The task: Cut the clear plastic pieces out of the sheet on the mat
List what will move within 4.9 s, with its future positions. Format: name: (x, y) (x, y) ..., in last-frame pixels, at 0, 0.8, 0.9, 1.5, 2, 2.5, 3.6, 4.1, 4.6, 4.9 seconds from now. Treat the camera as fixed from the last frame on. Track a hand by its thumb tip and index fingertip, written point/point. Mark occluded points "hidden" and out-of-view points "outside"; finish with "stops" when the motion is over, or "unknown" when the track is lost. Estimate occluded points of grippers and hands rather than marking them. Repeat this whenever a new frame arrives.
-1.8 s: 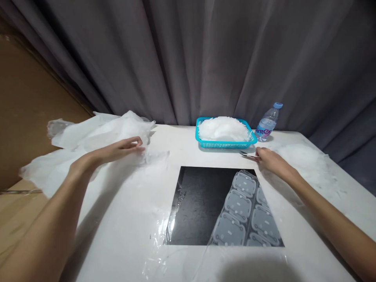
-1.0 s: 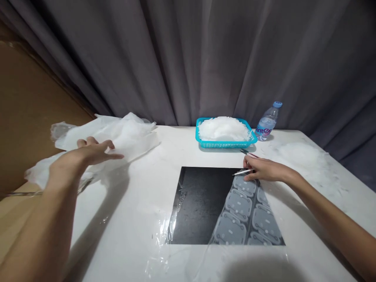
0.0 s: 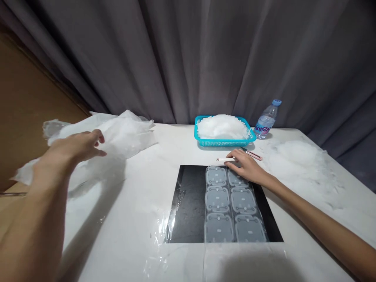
white craft knife: (227, 160) (249, 167) (246, 171) (243, 183) (238, 184) (243, 183) (240, 195) (238, 176) (256, 178) (249, 173)
clear plastic piece: (238, 179) hidden hidden hidden hidden hidden hidden hidden (232, 173) (232, 173)
right hand: (226, 163)/(227, 162) (237, 159)/(225, 169) (231, 168)/(223, 178) (225, 185)/(222, 187) (223, 186)/(221, 188) (228, 184)/(225, 187) (221, 185)/(217, 181) (223, 171)/(219, 173) (232, 171)/(226, 174) (235, 160)/(228, 156)

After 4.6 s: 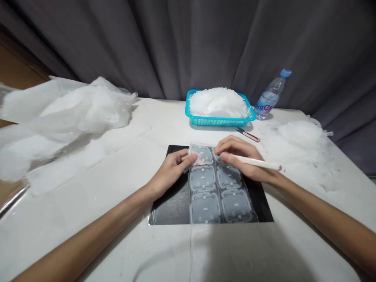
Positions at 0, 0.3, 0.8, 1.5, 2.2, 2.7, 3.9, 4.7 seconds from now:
white craft knife: (250, 161) (242, 156) (231, 156) (234, 154) (233, 156) hidden (231, 165) (229, 163)
left hand: (201, 154)/(203, 160) (200, 153)/(203, 154) (210, 159)/(207, 152) (208, 155)/(212, 152) (210, 153)/(213, 156) (213, 153)/(211, 162) (208, 153)/(212, 160) (204, 153)/(206, 156)
right hand: (223, 154)/(216, 157) (227, 142)/(220, 137) (216, 165)/(210, 144) (217, 166)/(226, 152) (218, 168)/(224, 163) (219, 159)/(225, 164) (211, 165)/(206, 159) (215, 169)/(212, 149)

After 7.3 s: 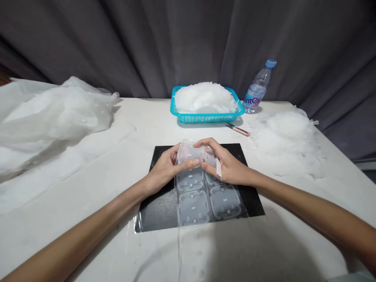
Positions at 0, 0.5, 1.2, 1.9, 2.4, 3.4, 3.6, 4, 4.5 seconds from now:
white craft knife: (219, 165) (219, 161) (221, 165) (222, 156) (226, 160) (224, 159) (225, 159) (225, 165) (218, 165)
clear plastic piece: (189, 154) (191, 152) (191, 155) (190, 157) (188, 162) (191, 167) (193, 169) stops
left hand: (201, 162)/(197, 153) (197, 161)/(199, 149) (200, 162)/(198, 165) (198, 163)/(198, 157) (200, 163)/(199, 160) (201, 165)/(198, 167) (203, 167)/(198, 168) (203, 167)/(203, 169) (204, 168)/(200, 173)
right hand: (203, 166)/(196, 150) (202, 168)/(198, 135) (202, 165)/(197, 142) (202, 161)/(205, 159) (203, 160)/(201, 157) (202, 165)/(203, 164) (201, 163)/(205, 166) (204, 169)/(207, 170) (206, 165)/(207, 165)

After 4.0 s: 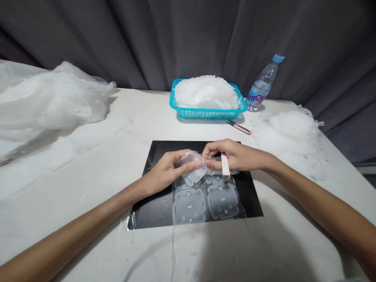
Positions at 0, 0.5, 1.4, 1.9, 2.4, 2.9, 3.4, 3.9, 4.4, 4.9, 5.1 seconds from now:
white craft knife: (225, 163) (217, 162) (227, 140) (210, 168) (211, 168) (211, 166) (210, 165) (212, 169) (212, 167) (219, 143) (222, 151)
clear plastic piece: (192, 167) (191, 168) (199, 147) (191, 151) (195, 150) (194, 151) (194, 151) (195, 151) (196, 150) (206, 138) (206, 142)
clear plastic piece: hidden hidden (225, 152) hidden hidden hidden hidden hidden hidden hidden (216, 151)
left hand: (202, 164)/(201, 167) (202, 165)/(198, 171) (193, 165)/(200, 145) (194, 165)/(198, 145) (196, 161)/(191, 146) (194, 163)/(188, 148) (195, 162)/(188, 150) (195, 161)/(183, 150) (197, 160)/(187, 154) (195, 162)/(187, 158) (195, 158)/(187, 153)
right hand: (202, 167)/(205, 167) (205, 163)/(206, 162) (219, 129)/(218, 132) (195, 163)/(188, 155) (198, 158)/(196, 156) (198, 155)/(197, 154) (196, 153)/(199, 155) (200, 156)/(196, 154) (199, 155)/(198, 154) (207, 135)/(208, 140) (211, 135)/(210, 138)

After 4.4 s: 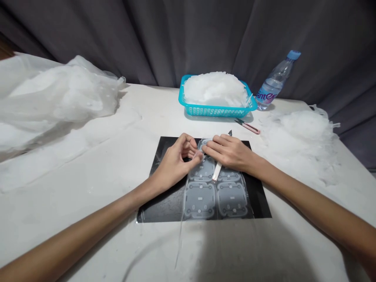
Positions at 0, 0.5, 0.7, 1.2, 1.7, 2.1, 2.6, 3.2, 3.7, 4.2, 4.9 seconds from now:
white craft knife: (219, 164) (227, 141) (231, 149) (225, 165) (226, 166) (225, 163) (223, 168) (221, 176) (222, 152) (220, 151) (230, 175)
clear plastic piece: (204, 146) (214, 135) (214, 139) (204, 144) (205, 147) (207, 146) (233, 121) (199, 162) (200, 162) (201, 162) (203, 159)
left hand: (205, 156)/(195, 150) (202, 159)/(195, 155) (203, 155)/(195, 149) (203, 147)/(202, 142) (205, 148)/(205, 148) (203, 145)/(203, 148) (196, 145)/(192, 144) (204, 151)/(205, 149) (205, 158)/(202, 152) (207, 157)/(207, 157) (201, 154)/(202, 153)
right hand: (207, 152)/(205, 151) (216, 132)/(216, 137) (220, 132)/(219, 135) (210, 153)/(209, 150) (212, 152)/(211, 151) (210, 153)/(208, 145) (239, 115)/(242, 119) (201, 164)/(204, 160) (210, 150)/(211, 153) (214, 155)/(213, 157) (213, 161)/(210, 157)

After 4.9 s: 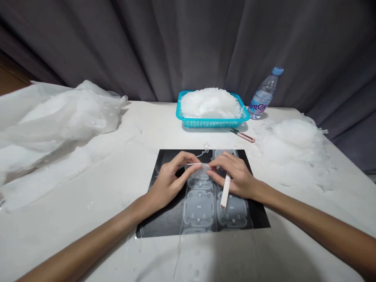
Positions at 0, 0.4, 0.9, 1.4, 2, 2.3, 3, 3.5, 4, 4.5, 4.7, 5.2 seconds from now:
white craft knife: (227, 186) (228, 187) (316, 129) (283, 159) (252, 153) (251, 160) (248, 161) (251, 165) (253, 162) (241, 171) (246, 162) (257, 148)
clear plastic piece: (200, 170) (202, 167) (295, 128) hidden hidden hidden hidden hidden hidden hidden hidden hidden
clear plastic piece: (225, 155) (225, 155) (225, 155) (225, 155) (225, 155) (225, 155) (225, 155) (225, 155) (225, 155) (225, 155) (220, 154) (222, 144)
left hand: (199, 166)/(199, 164) (200, 170)/(201, 165) (211, 193)/(216, 171) (220, 176)/(219, 164) (224, 180)/(221, 153) stops
right hand: (210, 172)/(207, 169) (213, 169)/(211, 171) (304, 121)/(308, 124) (283, 141)/(257, 144) (231, 162)/(226, 160) (228, 167)/(226, 164) (228, 165)/(226, 165) (232, 165)/(229, 166) (232, 164)/(230, 165) (225, 166)/(217, 163) (226, 154)/(219, 155) (230, 144)/(225, 146)

